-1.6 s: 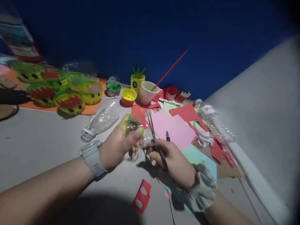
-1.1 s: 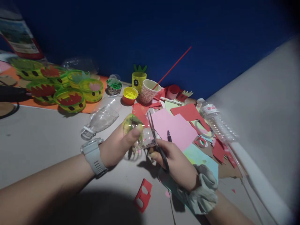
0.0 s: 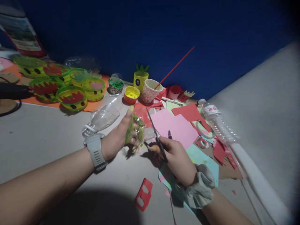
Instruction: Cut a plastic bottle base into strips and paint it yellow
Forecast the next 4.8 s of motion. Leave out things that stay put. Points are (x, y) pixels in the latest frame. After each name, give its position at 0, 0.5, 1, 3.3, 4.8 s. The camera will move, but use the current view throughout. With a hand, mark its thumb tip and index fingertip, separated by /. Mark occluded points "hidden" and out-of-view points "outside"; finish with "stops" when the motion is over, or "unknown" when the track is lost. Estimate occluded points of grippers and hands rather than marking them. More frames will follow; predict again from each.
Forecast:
clear plastic bottle base with yellow-green paint: (139, 129) (140, 134) (141, 135) (140, 130) (138, 122)
left hand: (134, 106)/(139, 129) (135, 110)/(141, 130) (140, 116)/(146, 137) (141, 117)/(140, 131) (147, 122)/(140, 135)
right hand: (149, 145)/(159, 154) (149, 152)/(153, 154) (148, 151)/(155, 154) (149, 149)/(154, 154) (155, 148)/(156, 156)

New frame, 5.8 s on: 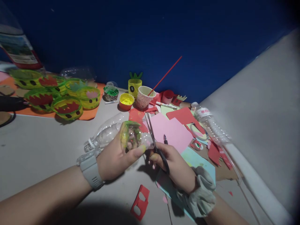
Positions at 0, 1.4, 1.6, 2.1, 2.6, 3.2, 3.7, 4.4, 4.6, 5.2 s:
black-handled scissors: (155, 146) (154, 145) (153, 144) (155, 144) (155, 144) (161, 137) (158, 144) (156, 145) (156, 145) (159, 142)
left hand: (147, 148)/(143, 139) (147, 144)/(144, 147) (148, 142)/(142, 147) (147, 144)/(142, 139) (149, 145)/(147, 150) (148, 148)/(142, 146) (137, 138)/(143, 135) (141, 137)/(144, 137) (143, 139)/(145, 142) (146, 144)/(144, 136)
right hand: (146, 154)/(150, 159) (147, 155)/(150, 159) (146, 153)/(149, 158) (151, 156)/(149, 159) (146, 156)/(149, 158) (154, 145)/(153, 156) (159, 157)/(155, 161) (150, 155)/(154, 161) (149, 155)/(154, 161) (154, 155)/(156, 160)

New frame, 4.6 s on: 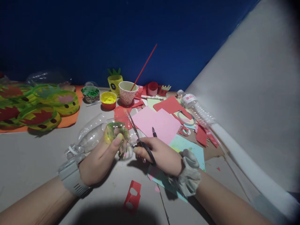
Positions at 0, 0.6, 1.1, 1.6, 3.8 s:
left hand: (120, 137)/(126, 139) (123, 142)/(125, 134) (125, 143)/(127, 135) (123, 137)/(126, 135) (119, 139)/(125, 130)

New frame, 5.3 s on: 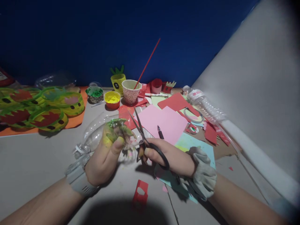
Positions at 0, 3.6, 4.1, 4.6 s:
right hand: (141, 151)/(143, 158) (147, 158)/(142, 161) (143, 155)/(145, 159) (138, 149)/(147, 157)

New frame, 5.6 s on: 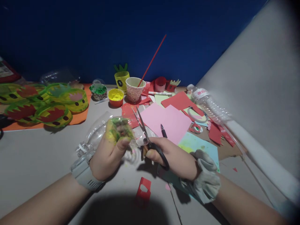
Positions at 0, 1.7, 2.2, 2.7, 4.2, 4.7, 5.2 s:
black-handled scissors: (147, 138) (146, 138) (150, 134) (147, 132) (144, 135) stops
right hand: (142, 154)/(148, 156) (141, 165)/(141, 153) (147, 158)/(140, 154) (152, 149)/(145, 161) (152, 153)/(148, 157) (142, 153)/(149, 155) (139, 151)/(152, 154)

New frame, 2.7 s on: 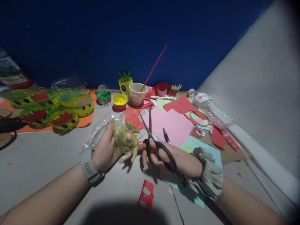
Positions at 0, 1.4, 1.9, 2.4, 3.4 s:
clear plastic bottle base with yellow-green paint: (126, 138) hidden (125, 131) stops
right hand: (156, 152)/(148, 163) (156, 155)/(152, 159) (146, 155)/(152, 158) (143, 153)/(155, 157) (149, 152)/(149, 160)

